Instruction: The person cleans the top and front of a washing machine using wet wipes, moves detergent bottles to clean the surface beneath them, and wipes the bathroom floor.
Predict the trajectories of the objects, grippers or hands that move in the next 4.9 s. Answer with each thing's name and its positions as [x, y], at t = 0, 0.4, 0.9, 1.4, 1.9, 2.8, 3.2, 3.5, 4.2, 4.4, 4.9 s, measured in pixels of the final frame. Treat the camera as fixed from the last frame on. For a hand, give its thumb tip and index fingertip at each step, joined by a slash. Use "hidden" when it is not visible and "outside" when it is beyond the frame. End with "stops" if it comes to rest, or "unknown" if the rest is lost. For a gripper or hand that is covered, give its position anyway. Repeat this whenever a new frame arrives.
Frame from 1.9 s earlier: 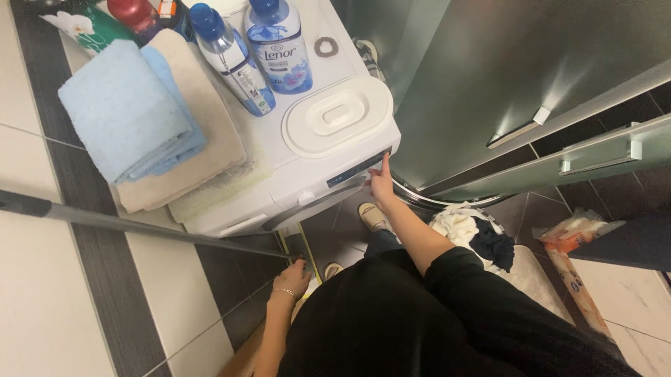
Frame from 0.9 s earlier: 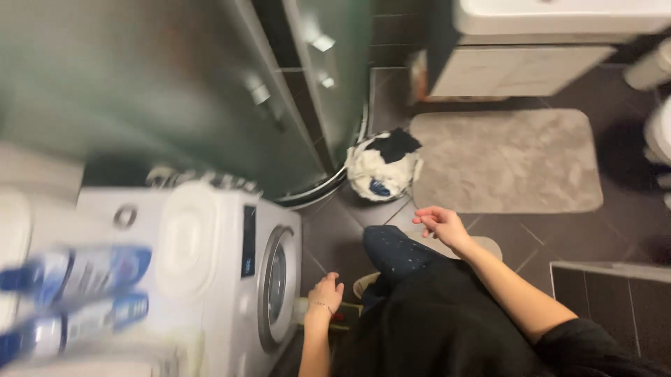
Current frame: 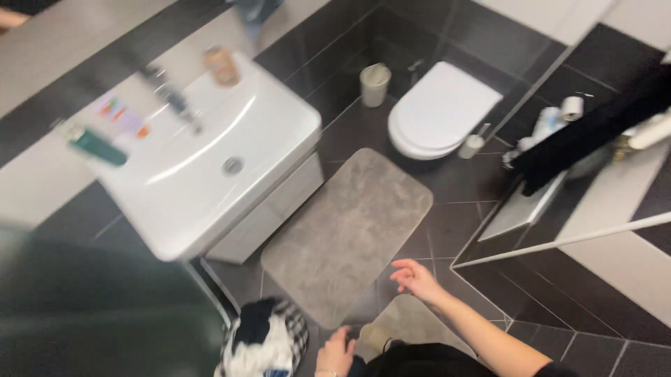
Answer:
blue and white wet wipes pack: [546, 124] [546, 124] [546, 124] [546, 124] [546, 124] [546, 124] [550, 121] [549, 113] [474, 98] [455, 87] [437, 79]
left hand: [353, 342]/[349, 329] [329, 311]/[323, 305] [325, 190]/[323, 187] [386, 169]/[388, 164] [459, 118]/[461, 102] [451, 128]/[457, 112] [451, 128]/[458, 111] [453, 124]/[459, 109] [462, 86]/[472, 102] [445, 70]/[451, 85] [443, 62]/[436, 72]
right hand: [401, 279]/[392, 266] [386, 245]/[381, 233] [416, 200]/[415, 191] [499, 142]/[498, 138] [527, 129]/[530, 131] [554, 140]/[540, 144] [556, 135]/[556, 138] [553, 125]/[549, 129] [479, 115]/[476, 116] [480, 98]/[489, 96] [453, 63]/[455, 67]

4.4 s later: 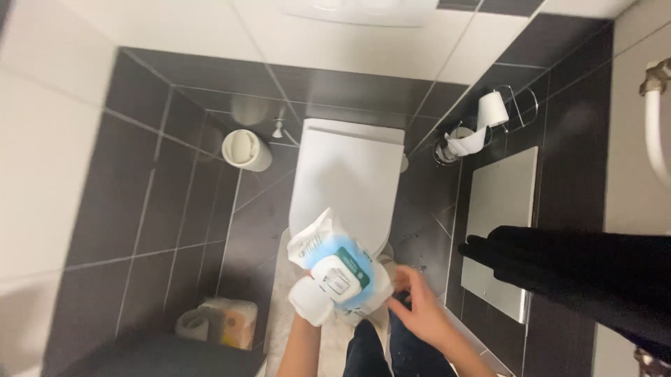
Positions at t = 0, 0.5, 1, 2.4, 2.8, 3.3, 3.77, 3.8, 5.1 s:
blue and white wet wipes pack: [340, 269] [306, 349] outside outside outside outside outside outside outside
left hand: [310, 266]/[333, 245] [295, 349]/[298, 312] outside outside outside outside outside outside outside
right hand: [386, 301]/[395, 271] outside outside outside outside outside outside outside outside

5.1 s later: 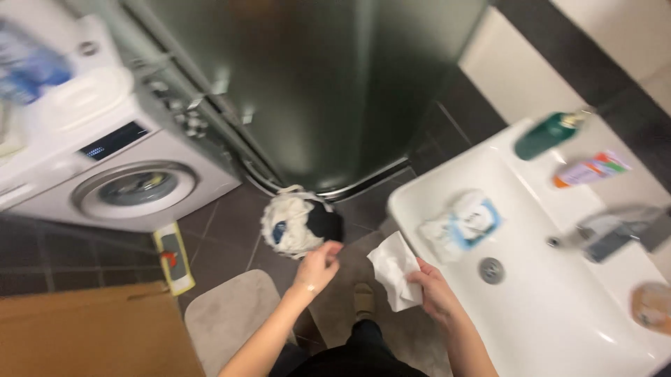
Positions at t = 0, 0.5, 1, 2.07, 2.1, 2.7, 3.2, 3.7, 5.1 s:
white oval plastic lid: [92, 96] [92, 96] [92, 96] [89, 102] [91, 107] [93, 123] [66, 115] [21, 91] outside
white wet wipe: [395, 270] [216, 338] [168, 276] [80, 84] [80, 85] [74, 106] [4, 65] outside outside
left hand: [334, 263]/[341, 249] outside/[140, 375] [111, 336]/[120, 322] [6, 161]/[26, 165] [1, 150]/[24, 159] [68, 137]/[94, 146] [17, 127]/[42, 128] outside outside
right hand: [408, 279]/[398, 263] [224, 356]/[220, 324] [164, 261]/[173, 255] [82, 93]/[82, 88] [84, 91]/[84, 89] [67, 104]/[76, 104] outside/[21, 58] outside outside

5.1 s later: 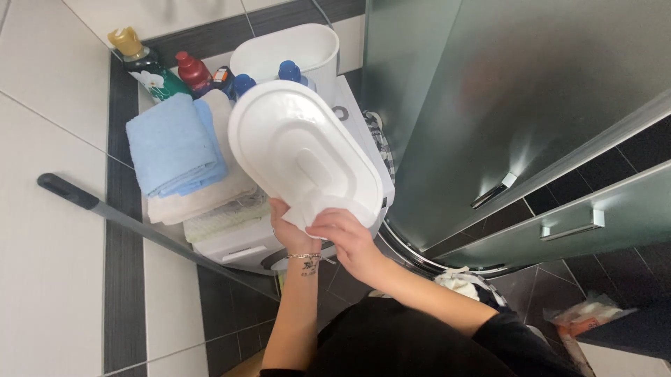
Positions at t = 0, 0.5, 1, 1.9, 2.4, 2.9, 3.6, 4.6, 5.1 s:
white oval plastic lid: [306, 162] [286, 168] [319, 170] [325, 180] [292, 176] [333, 188] [310, 173] [314, 188] [323, 200]
white wet wipe: [309, 210] [389, 190] [348, 203] [330, 158] [342, 232] [340, 171] [321, 214] [357, 167] [317, 166]
left hand: [273, 193]/[287, 178] [251, 200]/[264, 177] [290, 203]/[299, 188] [301, 219]/[322, 213] [255, 209]/[275, 194] [284, 205]/[303, 193] [287, 210]/[300, 195] [265, 193]/[285, 182] [284, 187]/[284, 186]
right hand: [332, 233]/[307, 233] [399, 191]/[403, 177] [326, 232]/[316, 203] [331, 189]/[322, 169] [353, 229]/[335, 227] [345, 160]/[350, 146] [329, 237]/[321, 207] [372, 166]/[365, 160] [323, 171]/[317, 165]

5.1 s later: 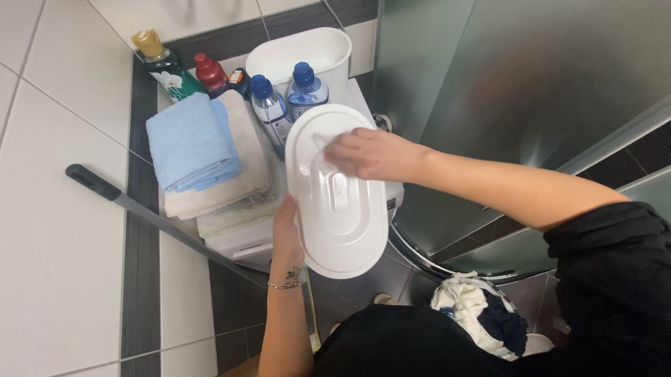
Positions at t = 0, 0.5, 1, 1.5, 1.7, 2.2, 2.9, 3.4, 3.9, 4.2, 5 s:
white oval plastic lid: [337, 192] [309, 170] [329, 172] [316, 175] [315, 179] [344, 182] [333, 174] [306, 175] [320, 173] [300, 177] [353, 199]
white wet wipe: [331, 159] [345, 214] [331, 165] [327, 217] [356, 211] [309, 123] [319, 227] [364, 240] [324, 213] [336, 219] [315, 151]
left hand: [300, 177]/[299, 177] [268, 195]/[281, 182] [296, 200]/[304, 187] [281, 185]/[287, 182] [284, 178]/[285, 179] [307, 195]/[313, 188] [286, 196]/[311, 178] [263, 191]/[281, 181] [279, 190]/[296, 173] [258, 190]/[280, 173] [306, 213]/[319, 208]
right hand: [337, 164]/[331, 158] [344, 226]/[338, 220] [336, 159]/[334, 156] [333, 227]/[323, 223] [371, 214]/[355, 219] [323, 153]/[308, 135] [328, 253]/[326, 243] [364, 254]/[362, 251] [351, 236]/[318, 211] [351, 240]/[335, 229] [334, 183]/[308, 163]

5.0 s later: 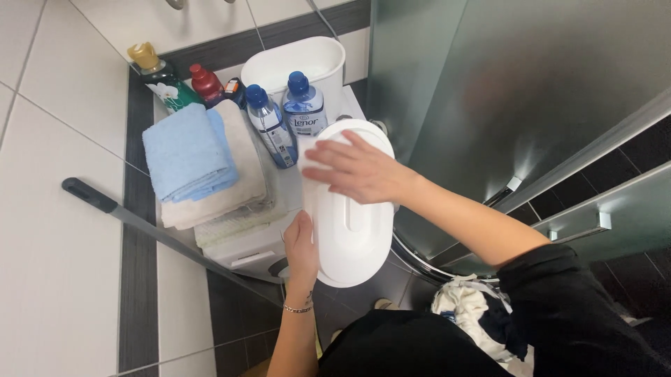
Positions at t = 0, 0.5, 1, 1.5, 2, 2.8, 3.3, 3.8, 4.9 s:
white oval plastic lid: [348, 205] [307, 175] [321, 189] [285, 169] [275, 169] [286, 169] [301, 171] [318, 176] [290, 185]
white wet wipe: [307, 159] [362, 196] [372, 110] [334, 182] [335, 280] [333, 250] [347, 205] [310, 225] [385, 213]
left hand: [301, 220]/[315, 215] [263, 218]/[291, 216] [280, 202]/[294, 188] [258, 210]/[268, 192] [254, 196]/[255, 184] [263, 215]/[270, 191] [271, 208]/[281, 179] [299, 215]/[306, 197] [247, 217]/[263, 191]
right hand: [327, 191]/[301, 172] [368, 168]/[356, 176] [385, 109]/[388, 87] [339, 171]/[343, 161] [327, 267]/[320, 264] [338, 243]/[327, 239] [352, 199]/[350, 193] [323, 227]/[313, 221] [384, 208]/[380, 205]

